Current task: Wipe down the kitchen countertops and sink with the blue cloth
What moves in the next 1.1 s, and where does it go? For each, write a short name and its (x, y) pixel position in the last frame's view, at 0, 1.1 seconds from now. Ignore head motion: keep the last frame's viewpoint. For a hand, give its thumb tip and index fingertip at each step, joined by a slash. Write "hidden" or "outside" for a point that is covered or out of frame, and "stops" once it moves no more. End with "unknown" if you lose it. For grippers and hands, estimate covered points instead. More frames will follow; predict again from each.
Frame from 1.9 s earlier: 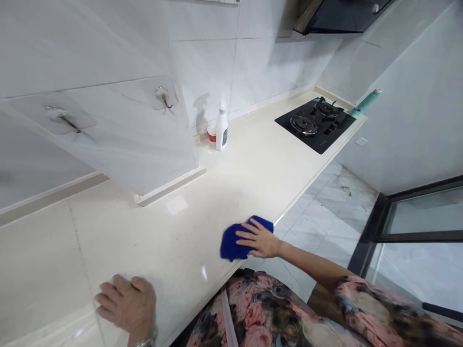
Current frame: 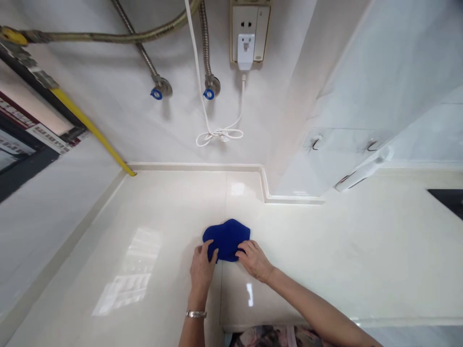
blue cloth: (226, 239) (191, 222)
left hand: (213, 250)/(211, 241) (211, 223)/(205, 212)
right hand: (240, 257)/(234, 255) (305, 265)/(298, 249)

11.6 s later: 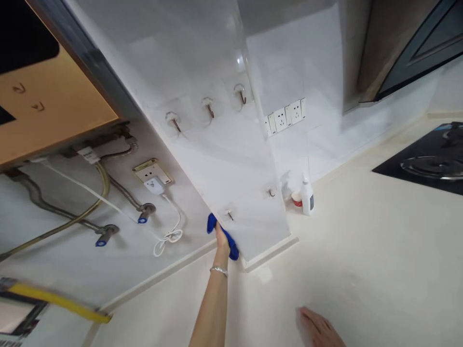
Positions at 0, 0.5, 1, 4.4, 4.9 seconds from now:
blue cloth: (224, 238) (242, 260) (266, 240) hidden hidden
left hand: (216, 218)/(224, 216) (236, 244)/(238, 243) (271, 236)/(263, 229) unknown

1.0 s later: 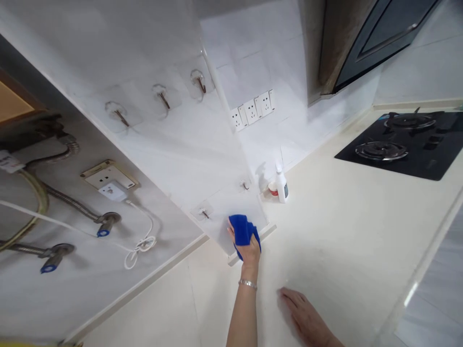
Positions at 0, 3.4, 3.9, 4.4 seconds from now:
blue cloth: (244, 234) hidden hidden (310, 291)
right hand: (299, 313)/(278, 296) (283, 296)/(282, 297) unknown

